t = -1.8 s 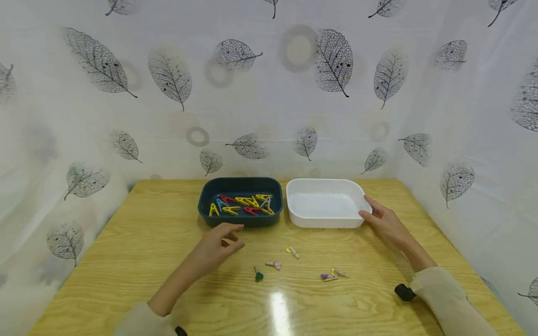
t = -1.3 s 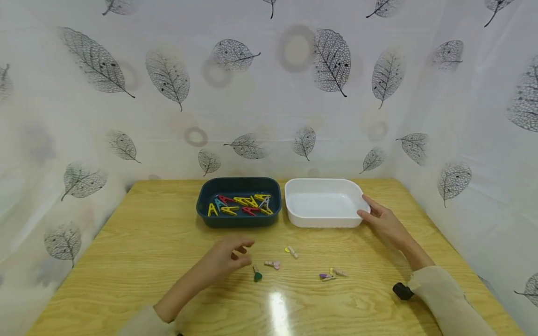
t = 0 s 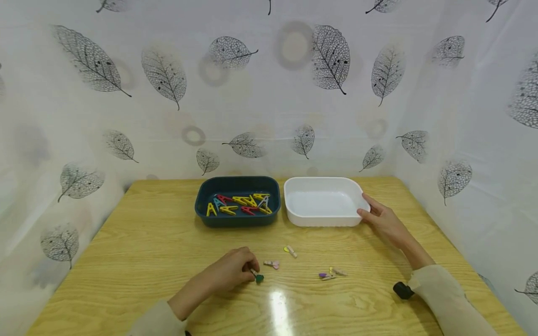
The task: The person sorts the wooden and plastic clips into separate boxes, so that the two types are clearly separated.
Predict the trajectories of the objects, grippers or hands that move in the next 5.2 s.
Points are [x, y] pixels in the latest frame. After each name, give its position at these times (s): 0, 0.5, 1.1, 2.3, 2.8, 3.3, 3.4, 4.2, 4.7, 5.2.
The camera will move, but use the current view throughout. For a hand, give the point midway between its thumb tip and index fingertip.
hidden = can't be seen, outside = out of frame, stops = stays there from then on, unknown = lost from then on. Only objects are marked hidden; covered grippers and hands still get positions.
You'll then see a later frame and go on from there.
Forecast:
wooden clip with green heart: [257, 276] [259, 274] [264, 254] [284, 201] [290, 189] [299, 186] [301, 184] [300, 206] stops
left hand: [256, 277] [257, 275] [260, 258] [280, 206] [288, 192] [297, 188] [298, 186] [297, 186] [299, 202] [289, 226]

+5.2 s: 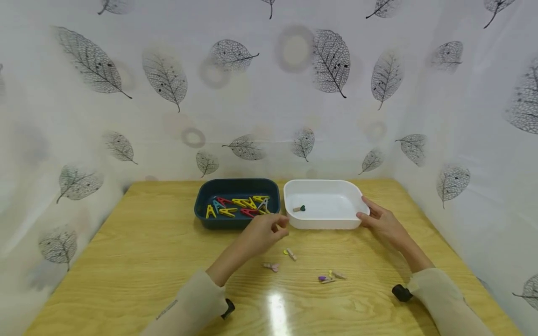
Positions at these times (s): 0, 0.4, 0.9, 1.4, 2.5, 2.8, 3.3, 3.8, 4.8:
wooden clip with pink heart: [272, 267] [272, 267] [272, 267] [272, 268] [273, 271] [272, 270] [272, 260] [275, 249] [289, 217]
left hand: [289, 228] [280, 249] [271, 259] [268, 268] [267, 272] [267, 271] [267, 263] [269, 252] [283, 221]

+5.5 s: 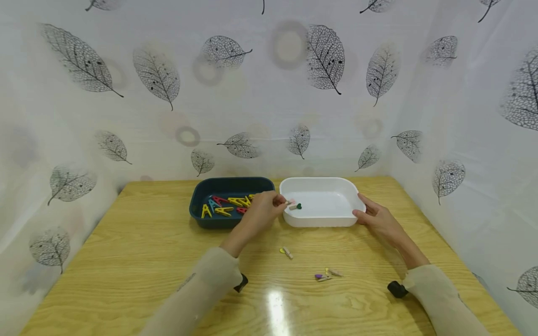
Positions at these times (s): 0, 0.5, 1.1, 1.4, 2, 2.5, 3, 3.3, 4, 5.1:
wooden clip with pink heart: [290, 203] [299, 197] [310, 193] [312, 193] [304, 215] stops
left hand: [287, 206] [295, 201] [307, 196] [308, 196] [306, 193] [300, 202] [291, 212] [288, 218] [285, 238] [286, 252]

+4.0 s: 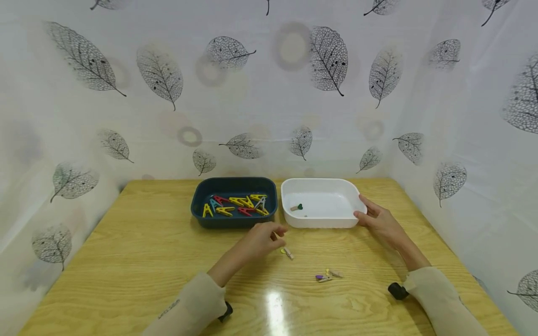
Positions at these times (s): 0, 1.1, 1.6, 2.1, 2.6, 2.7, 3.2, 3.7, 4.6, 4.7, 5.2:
wooden clip with yellow decoration: [288, 253] [288, 252] [289, 253] [290, 253] [294, 246] [295, 243] [299, 225] [302, 213] [309, 198] [309, 198] [310, 193]
left hand: [286, 239] [287, 253] [287, 255] [288, 254] [293, 248] [294, 246] [297, 228] [300, 215] [308, 199] [308, 198] [309, 193]

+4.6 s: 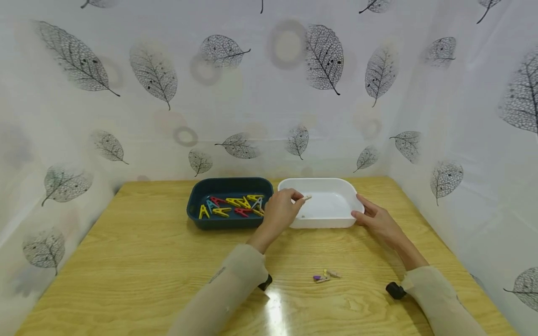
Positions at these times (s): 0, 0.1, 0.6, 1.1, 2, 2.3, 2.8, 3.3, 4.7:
wooden clip with yellow decoration: [305, 198] [305, 198] [307, 193] [303, 213] stops
left hand: [304, 199] [305, 198] [306, 192] [304, 192] [317, 212] [319, 222] [316, 244] [319, 265] [321, 281]

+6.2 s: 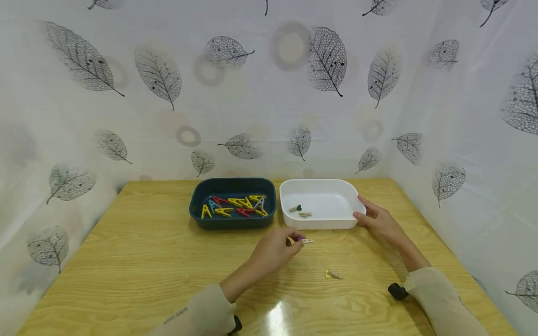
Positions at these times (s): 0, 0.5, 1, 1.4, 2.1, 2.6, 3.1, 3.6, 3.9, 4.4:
wooden clip with purple heart: [305, 241] [307, 222] [305, 209] [306, 200] [311, 192] [309, 189] [311, 211] stops
left hand: [304, 243] [307, 224] [305, 209] [306, 201] [309, 192] [308, 189] [309, 189] [312, 197] [315, 204] [324, 224]

